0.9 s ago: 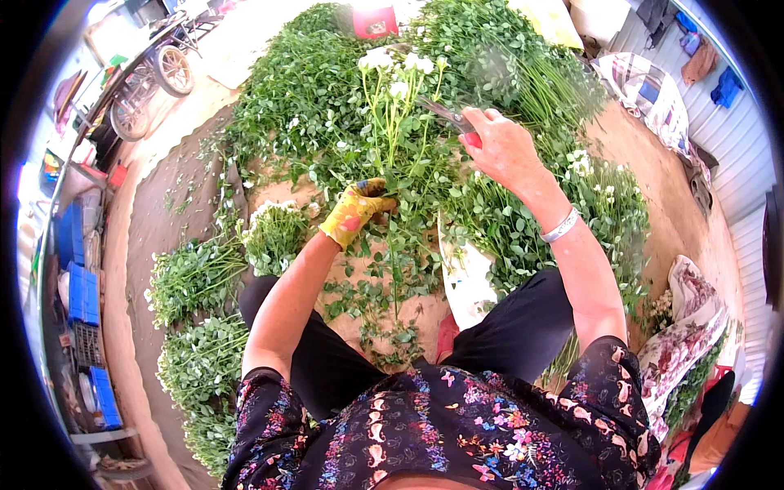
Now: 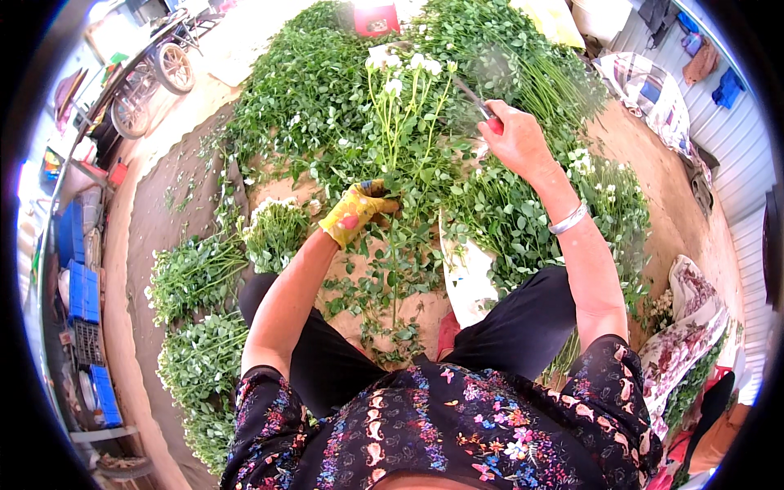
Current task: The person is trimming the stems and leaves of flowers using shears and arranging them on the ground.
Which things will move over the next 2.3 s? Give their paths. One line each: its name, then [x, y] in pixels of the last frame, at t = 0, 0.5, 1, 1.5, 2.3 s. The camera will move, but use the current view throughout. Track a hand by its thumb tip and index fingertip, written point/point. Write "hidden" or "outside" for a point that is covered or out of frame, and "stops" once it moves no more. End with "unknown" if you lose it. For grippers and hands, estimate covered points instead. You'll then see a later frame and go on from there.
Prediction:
red-handled shears: [486, 113] [474, 127] [479, 140] stops
right hand: [484, 125]/[490, 116] [479, 133]/[483, 120] [483, 152]/[483, 141] [468, 152]/[466, 151] [472, 157]/[463, 152]

